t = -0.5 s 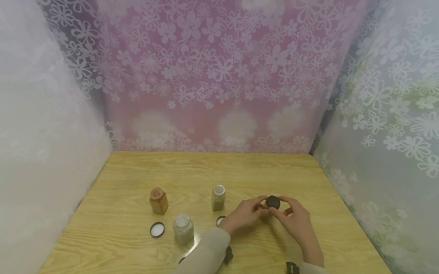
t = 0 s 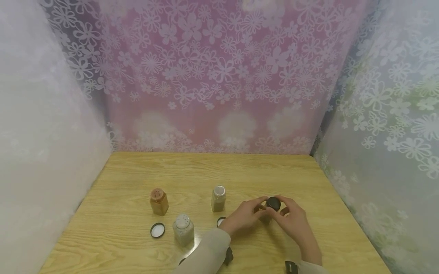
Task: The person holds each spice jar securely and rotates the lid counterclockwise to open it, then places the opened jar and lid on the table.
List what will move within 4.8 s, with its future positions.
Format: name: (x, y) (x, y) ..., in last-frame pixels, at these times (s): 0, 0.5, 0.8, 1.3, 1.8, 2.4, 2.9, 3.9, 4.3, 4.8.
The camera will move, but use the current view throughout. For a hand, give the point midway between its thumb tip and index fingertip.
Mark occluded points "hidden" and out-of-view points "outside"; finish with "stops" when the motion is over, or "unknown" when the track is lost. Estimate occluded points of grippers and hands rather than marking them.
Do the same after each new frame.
black spice jar lid: (273, 203) (273, 203) (273, 203) (273, 202) (273, 203) (273, 203) (273, 203) (278, 208) (283, 219) (278, 228)
right hand: (274, 203) (276, 201) (279, 205) (274, 202) (272, 201) (278, 204) (275, 203) (280, 209) (284, 219) (282, 225)

